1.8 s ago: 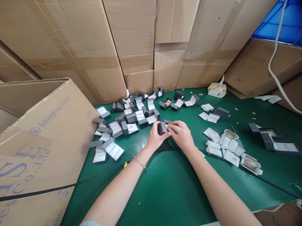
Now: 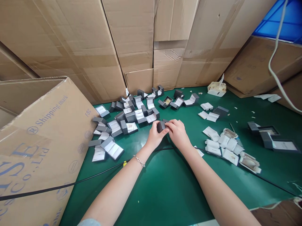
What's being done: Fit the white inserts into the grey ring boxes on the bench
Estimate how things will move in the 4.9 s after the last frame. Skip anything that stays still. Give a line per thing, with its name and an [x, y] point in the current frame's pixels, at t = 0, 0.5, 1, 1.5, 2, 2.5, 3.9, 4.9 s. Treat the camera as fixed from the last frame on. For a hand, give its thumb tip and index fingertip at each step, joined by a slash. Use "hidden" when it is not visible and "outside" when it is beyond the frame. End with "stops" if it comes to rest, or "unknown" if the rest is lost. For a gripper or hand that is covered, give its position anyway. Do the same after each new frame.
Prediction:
grey ring box: [162, 126] [163, 126] [164, 128] [164, 125] [166, 126] [167, 126] [149, 135] [145, 130]
grey ring box: [165, 102] [165, 102] [165, 102] [165, 102] [165, 102] [165, 102] [163, 103] [165, 119]
left hand: [168, 129]/[162, 123] [171, 131]/[162, 124] [172, 134]/[164, 124] [156, 121]/[160, 123] [156, 122]/[163, 124] [157, 122]/[164, 124] [175, 141]/[171, 141] [168, 135]/[170, 127]
right hand: [168, 127]/[163, 126] [169, 125]/[166, 127] [169, 125]/[168, 121] [168, 123]/[167, 122] [166, 126]/[168, 123] [167, 125]/[169, 125] [164, 106]/[164, 102] [196, 121]/[198, 119]

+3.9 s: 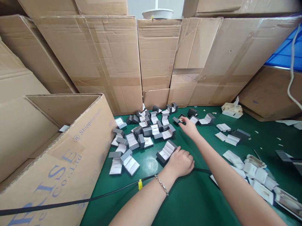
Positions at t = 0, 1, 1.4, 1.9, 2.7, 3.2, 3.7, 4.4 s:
grey ring box: [167, 153] [163, 146] stops
grey ring box: [179, 120] [184, 137] [185, 137] [183, 132] [180, 130] [201, 149] stops
small white insert: [221, 136] [223, 136] [210, 137] [198, 141] [199, 140] [204, 143] [202, 146] [202, 149]
left hand: [194, 162]/[190, 162] [187, 155]/[189, 146] [187, 155]/[190, 148] [185, 153]/[187, 146] [185, 145]/[184, 141] [198, 160]/[198, 162] [202, 164]/[197, 164] [203, 161]/[199, 157]
right hand: [181, 124]/[181, 119] [216, 142]/[217, 140] [213, 142]/[208, 141] [201, 146]/[195, 139] [202, 143]/[196, 141] [206, 144]/[202, 143] [204, 147]/[198, 146] [204, 152]/[194, 148]

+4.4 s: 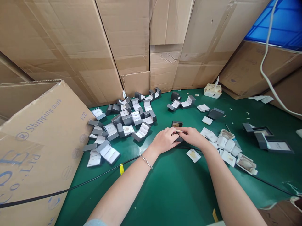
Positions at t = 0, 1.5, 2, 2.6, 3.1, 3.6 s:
grey ring box: [177, 131] [176, 132] [167, 125] [165, 124] [168, 125] [168, 125]
small white insert: [178, 131] hidden [167, 126] [165, 126] [167, 126] [167, 125]
left hand: [179, 141]/[177, 138] [182, 143]/[177, 140] [173, 136]/[169, 133] [173, 137]/[171, 131] [172, 140]/[172, 135] [172, 138]/[172, 135]
right hand: [181, 133]/[173, 130] [180, 129]/[172, 131] [180, 126]/[173, 125] [176, 133]/[166, 126] [177, 133]/[168, 126] [174, 132]/[167, 122]

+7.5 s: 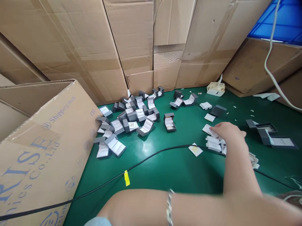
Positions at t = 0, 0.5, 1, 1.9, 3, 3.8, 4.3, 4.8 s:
grey ring box: [170, 122] [170, 123] [169, 122] [175, 126] [171, 125] [167, 122] [170, 121] [167, 121]
white folded insert: [210, 131] [205, 119] [170, 121] [175, 126] [170, 123] [166, 119] stops
white ring pad insert: [224, 137] [224, 137] [224, 137] [224, 137] [224, 137] hidden hidden [176, 121]
right hand: [210, 126]/[215, 130] [199, 121]/[204, 118] [178, 122]/[174, 117] [181, 124]/[174, 121] [172, 126]/[171, 128] [204, 120]/[208, 122] [214, 128]/[218, 127] [175, 125]/[175, 118]

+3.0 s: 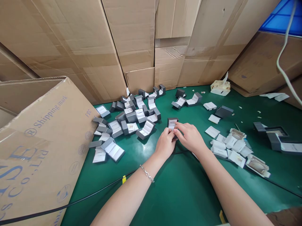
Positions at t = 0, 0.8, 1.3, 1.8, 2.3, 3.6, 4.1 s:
white folded insert: [172, 125] [168, 121] [171, 120] [169, 121] hidden hidden hidden
white ring pad insert: [231, 141] hidden hidden [179, 124] [173, 126] stops
left hand: [175, 137]/[178, 135] [171, 134]/[172, 129] [172, 133]/[172, 126] [170, 132]/[169, 130] [169, 133]/[170, 132] [172, 136]/[170, 123] [172, 137]/[171, 125]
right hand: [174, 129]/[174, 131] [210, 123]/[214, 125] [220, 131]/[225, 131] [178, 128]/[178, 120] [175, 131]/[171, 120] stops

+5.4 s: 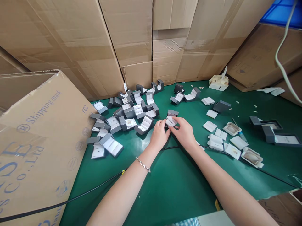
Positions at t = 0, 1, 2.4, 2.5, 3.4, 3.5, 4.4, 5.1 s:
left hand: [169, 129]/[168, 120] [167, 128]/[168, 128] [167, 128]/[168, 124] [168, 128]/[168, 124] [169, 129]/[169, 120] [169, 129]/[169, 120] [169, 130]/[169, 120] [170, 132]/[172, 121]

